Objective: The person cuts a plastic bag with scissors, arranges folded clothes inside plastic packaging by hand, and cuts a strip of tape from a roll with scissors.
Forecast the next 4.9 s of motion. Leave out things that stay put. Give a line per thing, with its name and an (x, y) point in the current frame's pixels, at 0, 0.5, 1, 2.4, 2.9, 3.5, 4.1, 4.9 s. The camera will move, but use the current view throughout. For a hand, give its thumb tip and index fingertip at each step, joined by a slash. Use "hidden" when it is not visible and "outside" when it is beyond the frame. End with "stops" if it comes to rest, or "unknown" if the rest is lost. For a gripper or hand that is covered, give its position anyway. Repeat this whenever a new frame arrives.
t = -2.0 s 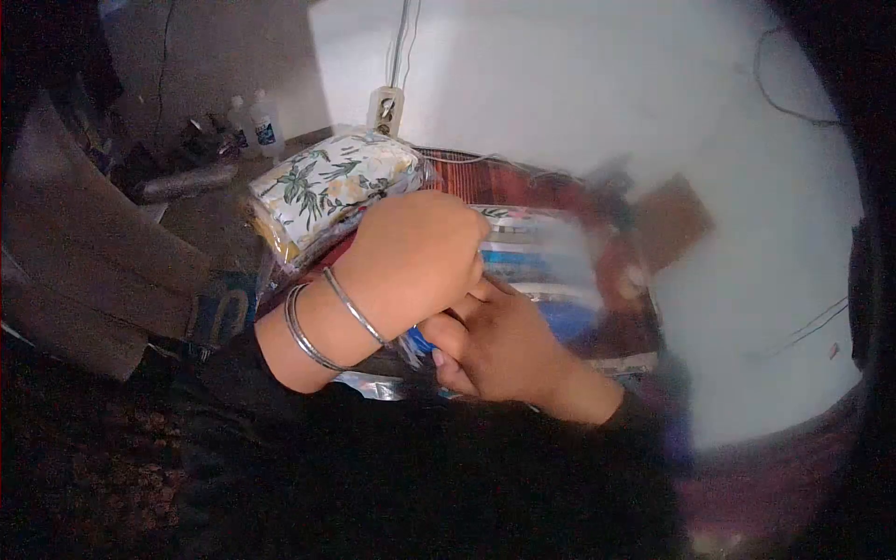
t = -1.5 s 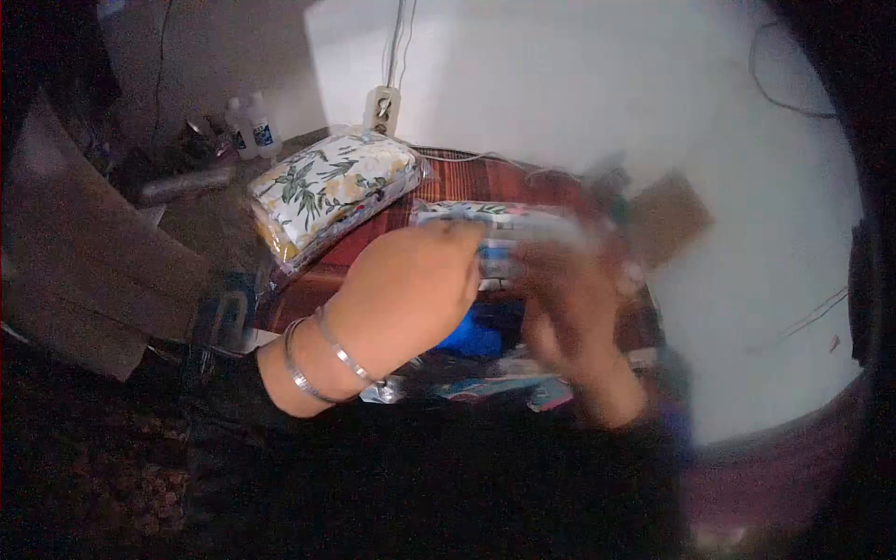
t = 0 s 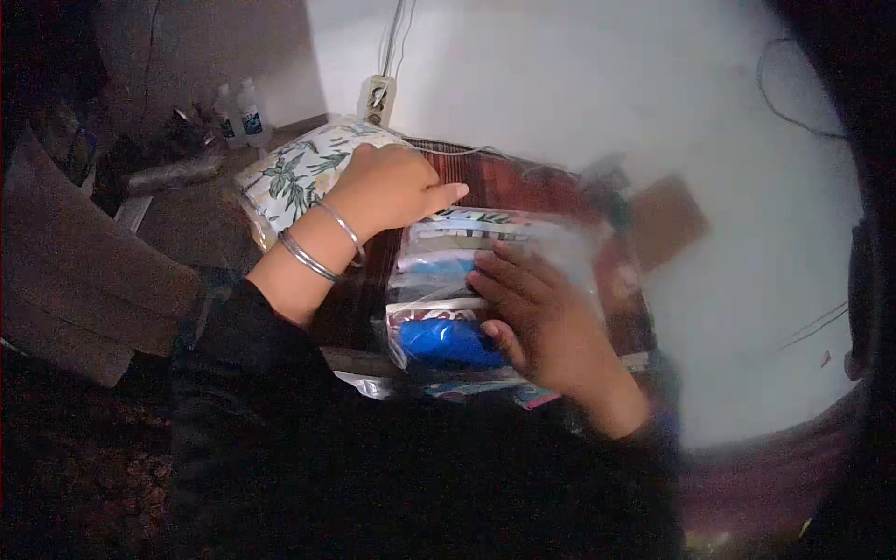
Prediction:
clear plastic bag of folded clothes: (483, 290) (495, 287) (494, 295) (536, 295) (512, 304) (515, 305) (519, 292) (488, 288)
left hand: (453, 198)/(410, 200) (429, 305)/(453, 262) (428, 376)/(458, 273) (466, 374)/(511, 293) (458, 370)/(480, 289) (469, 361)/(492, 284) (476, 328)/(485, 290) (441, 292)/(467, 292)
right hand: (487, 326)/(481, 278) (494, 325)/(490, 285) (491, 344)/(499, 298) (697, 323)/(697, 323) (647, 305)/(650, 308) (668, 303)/(670, 304) (665, 303)/(653, 295) (494, 297)/(474, 321)

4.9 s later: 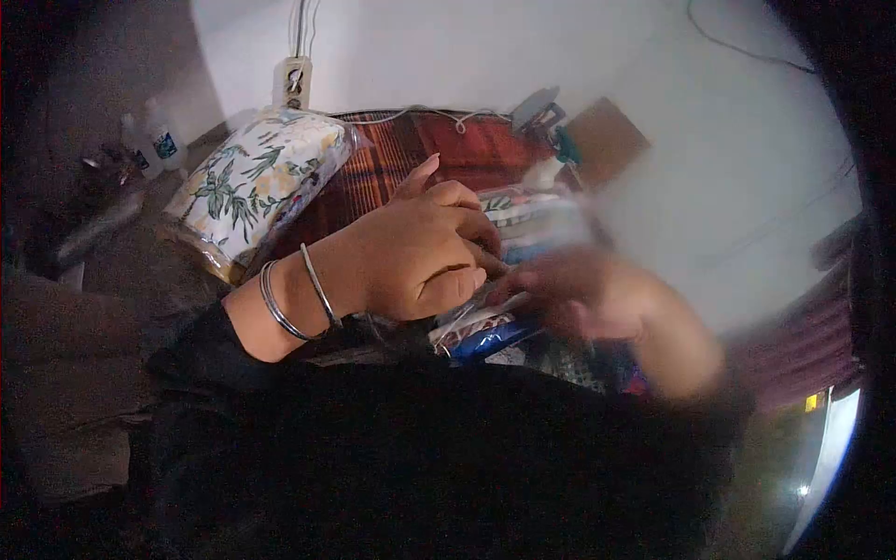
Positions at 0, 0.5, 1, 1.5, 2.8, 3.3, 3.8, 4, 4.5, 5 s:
clear plastic bag of folded clothes: (508, 266) (506, 268) (504, 273) (511, 275) (532, 270) (530, 262) (531, 253) (530, 253) (513, 253) (515, 279)
left hand: (466, 283)/(483, 273) (454, 294)/(486, 260) (451, 314)/(485, 294) (472, 327)/(480, 291) (485, 367)/(507, 287) (546, 345)/(484, 256) (578, 298)/(490, 235) (578, 294)/(489, 237) (530, 318)/(477, 259) (546, 325)/(503, 285)
right hand: (521, 275)/(499, 300) (545, 280)/(518, 294) (509, 285)/(492, 318) (513, 294)/(506, 323) (621, 273)/(625, 253) (632, 247)/(632, 253) (609, 217)/(610, 221) (629, 219)/(626, 219) (682, 201)/(681, 204) (535, 258)/(515, 250)

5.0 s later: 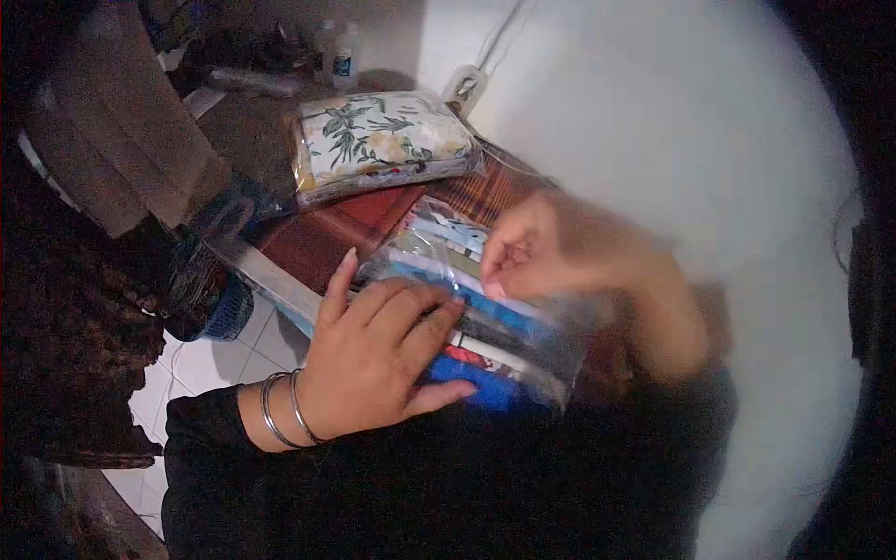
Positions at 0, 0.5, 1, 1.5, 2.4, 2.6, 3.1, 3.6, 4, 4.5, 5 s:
clear plastic bag of folded clothes: (469, 311) (466, 306) (469, 297) (505, 298) (497, 321) (508, 306) (480, 315) (451, 303) (455, 293) stops
left hand: (468, 386)/(452, 306) (471, 391)/(461, 313) (474, 384)/(461, 308) (480, 392)/(479, 297) (458, 366)/(435, 270) (463, 378)/(460, 282) (385, 373)/(403, 318) (369, 357)/(408, 327) (372, 344)/(409, 322) (373, 344)/(410, 318) (378, 365)/(414, 322)
right hand: (498, 298)/(493, 286) (455, 263)/(458, 244) (451, 239)/(465, 180) (673, 306)/(677, 233) (667, 425)/(668, 426) (674, 421)/(675, 423) (630, 400)/(625, 390) (465, 314)/(475, 307) (472, 305)/(492, 301) (450, 345)/(485, 289) (533, 290)/(569, 243)

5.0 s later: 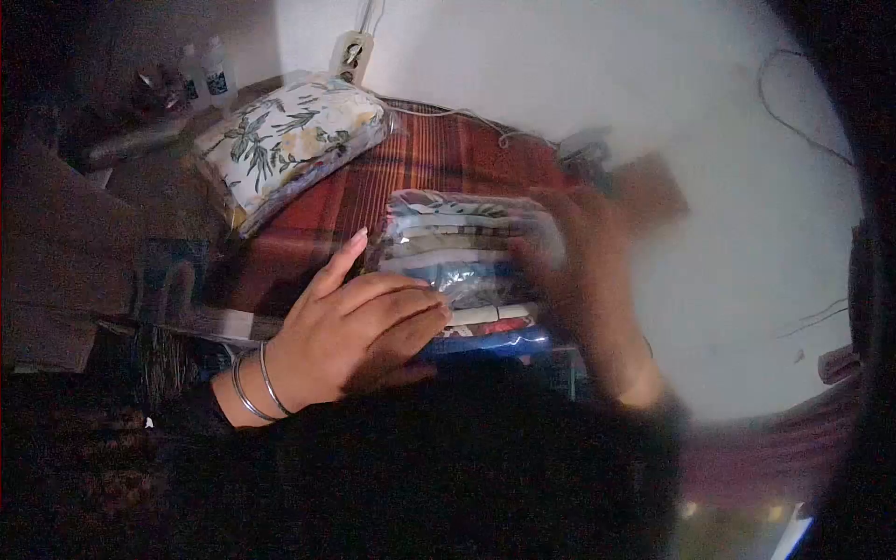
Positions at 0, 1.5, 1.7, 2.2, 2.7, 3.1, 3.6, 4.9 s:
clear plastic bag of folded clothes: (462, 273) (522, 277) (512, 277) (519, 270) (496, 284) (489, 284) (488, 282) (435, 312)
left hand: (423, 369)/(442, 320) (511, 348)/(529, 268) (499, 349)/(519, 265) (536, 339)/(539, 271) (514, 366)/(528, 334) (511, 365)/(523, 337) (515, 359)/(523, 334) (375, 381)/(365, 348)
right hand: (524, 245)/(544, 194) (619, 284)/(623, 288) (621, 279)/(626, 282) (673, 254)/(669, 250) (563, 309)/(561, 302) (541, 286)/(546, 265) (534, 295)/(549, 241) (534, 323)/(490, 285)

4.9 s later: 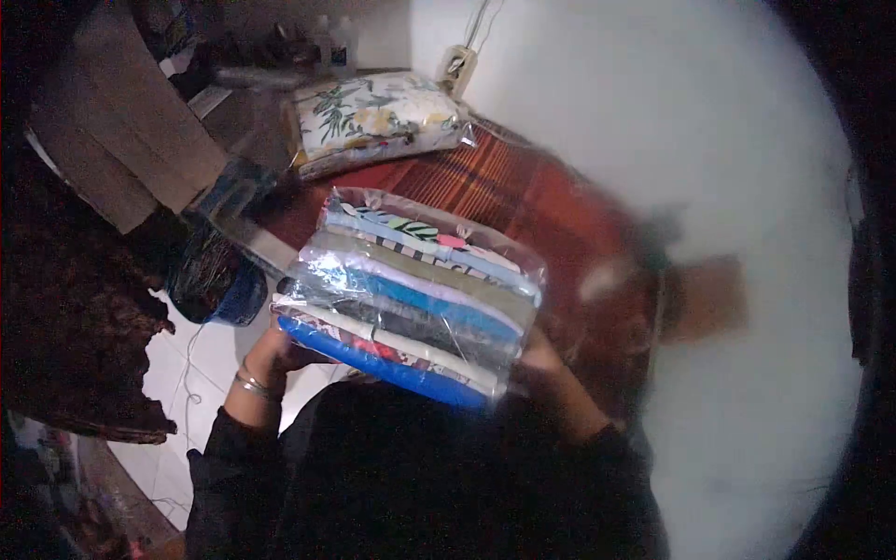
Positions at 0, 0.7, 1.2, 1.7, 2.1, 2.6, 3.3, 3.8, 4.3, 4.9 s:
clear plastic bag of folded clothes: (410, 294) (385, 362) (494, 229) (487, 237) (498, 172) (479, 211) (497, 220) (511, 215) (495, 224) (503, 214)
left hand: (324, 326)/(339, 301) (324, 282)/(367, 304) (424, 179)/(437, 165) (427, 173)/(431, 162) (385, 85)/(420, 72) (359, 111)/(366, 104) (350, 111)/(345, 101) (550, 318)/(574, 231) (584, 274)/(587, 216) (555, 260)/(593, 212)
right hand: (504, 349)/(484, 300) (453, 366)/(436, 333) (590, 259)/(571, 236) (569, 258)/(552, 245) (652, 274)/(639, 243) (638, 286)/(646, 274) (633, 274)/(637, 274) (662, 303)/(637, 261) (604, 267)/(626, 222) (572, 287)/(613, 205)

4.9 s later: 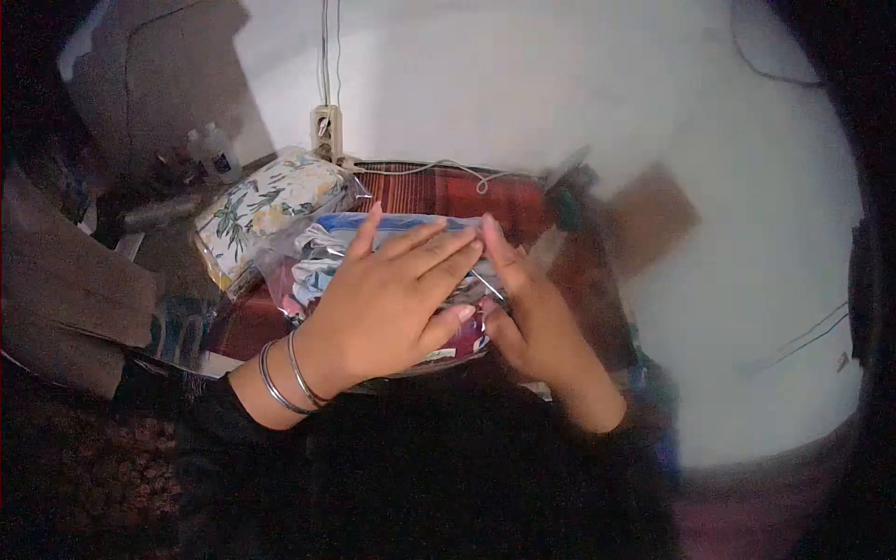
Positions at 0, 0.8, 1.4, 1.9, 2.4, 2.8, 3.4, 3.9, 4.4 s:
clear plastic bag of folded clothes: (396, 287) (430, 287) (470, 290) (464, 285) (416, 283) (399, 295) stops
left hand: (456, 305)/(472, 245) (459, 332)/(461, 269) (489, 370)/(448, 292) (479, 353)/(432, 289) (480, 353)/(453, 284) (476, 363)/(458, 301) (473, 360)/(456, 302) (473, 353)/(448, 294) (459, 355)/(414, 273)
right hand: (488, 311)/(488, 225) (475, 355)/(467, 310) (646, 277)/(649, 274) (634, 309)/(640, 309) (625, 288)/(624, 275) (484, 300)/(485, 285) (471, 301)/(479, 266) (473, 304)/(473, 258) (460, 268)/(461, 221)

